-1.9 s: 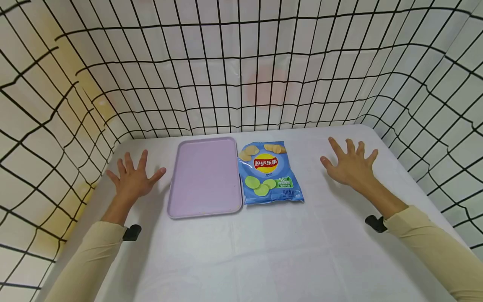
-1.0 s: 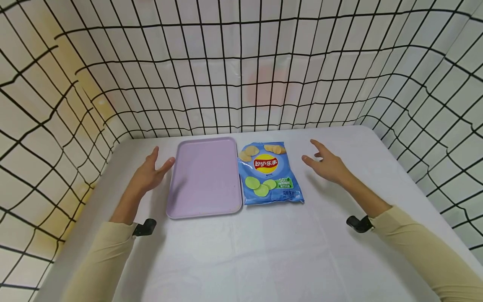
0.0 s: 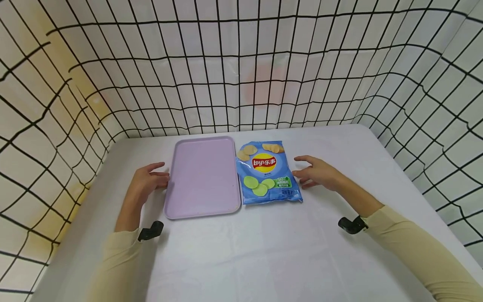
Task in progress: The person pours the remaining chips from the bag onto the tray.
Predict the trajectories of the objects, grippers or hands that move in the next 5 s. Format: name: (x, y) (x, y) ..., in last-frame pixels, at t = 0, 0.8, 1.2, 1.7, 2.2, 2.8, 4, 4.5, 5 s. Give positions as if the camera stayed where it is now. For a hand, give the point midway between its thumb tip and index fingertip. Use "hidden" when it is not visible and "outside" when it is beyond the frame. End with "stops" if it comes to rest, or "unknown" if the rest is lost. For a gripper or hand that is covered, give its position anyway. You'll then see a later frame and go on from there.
blue Lay's chip bag: (266, 172) (267, 172) (266, 172) (265, 172) (264, 170) (266, 166) (242, 150) (231, 144) (223, 149)
right hand: (296, 166) (294, 177) (291, 177) (289, 176) (288, 173) (291, 170) (270, 145) (258, 136) (250, 133)

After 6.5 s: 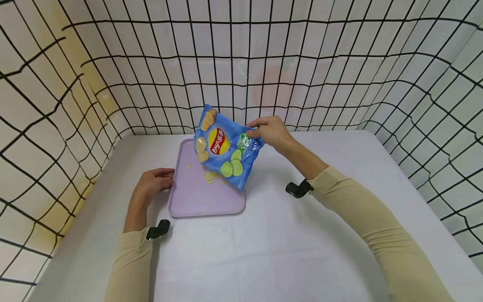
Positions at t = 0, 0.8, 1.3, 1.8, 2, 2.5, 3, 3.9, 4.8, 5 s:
right hand: (250, 130) (249, 128) (246, 126) (247, 125) (247, 124) (247, 123) (248, 122) (246, 122) stops

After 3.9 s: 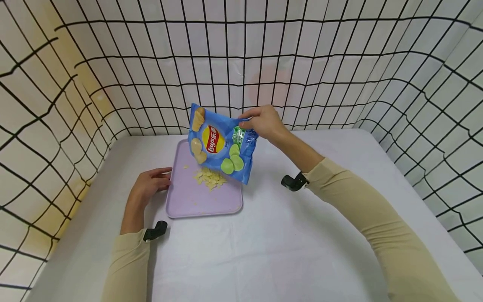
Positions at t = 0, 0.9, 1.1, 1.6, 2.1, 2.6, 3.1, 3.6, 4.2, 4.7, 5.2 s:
blue Lay's chip bag: (221, 143) (221, 144) (219, 139) (219, 143) (217, 134) (219, 144) stops

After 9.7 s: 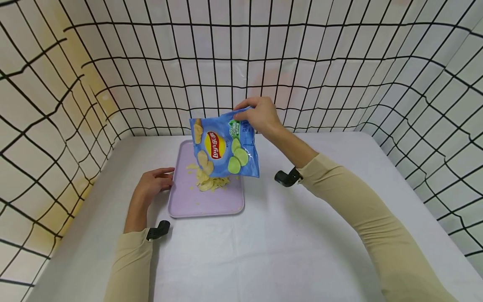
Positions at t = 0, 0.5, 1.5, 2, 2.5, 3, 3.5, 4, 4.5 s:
blue Lay's chip bag: (225, 146) (222, 144) (221, 141) (222, 142) (223, 144) (220, 144) (219, 139) (218, 135) (227, 141)

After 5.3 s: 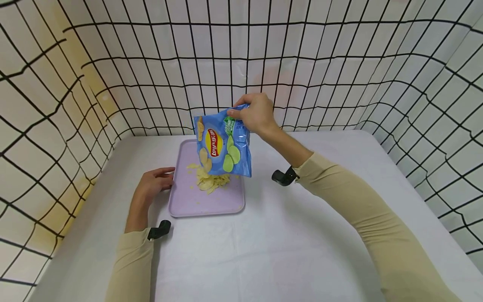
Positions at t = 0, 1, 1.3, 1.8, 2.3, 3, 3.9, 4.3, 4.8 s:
blue Lay's chip bag: (223, 143) (221, 142) (223, 140) (221, 141) (224, 139) (228, 141) (260, 149) (276, 151) (279, 171)
right hand: (234, 111) (237, 111) (236, 109) (238, 110) (239, 109) (242, 110) (283, 118) (308, 133) (314, 168)

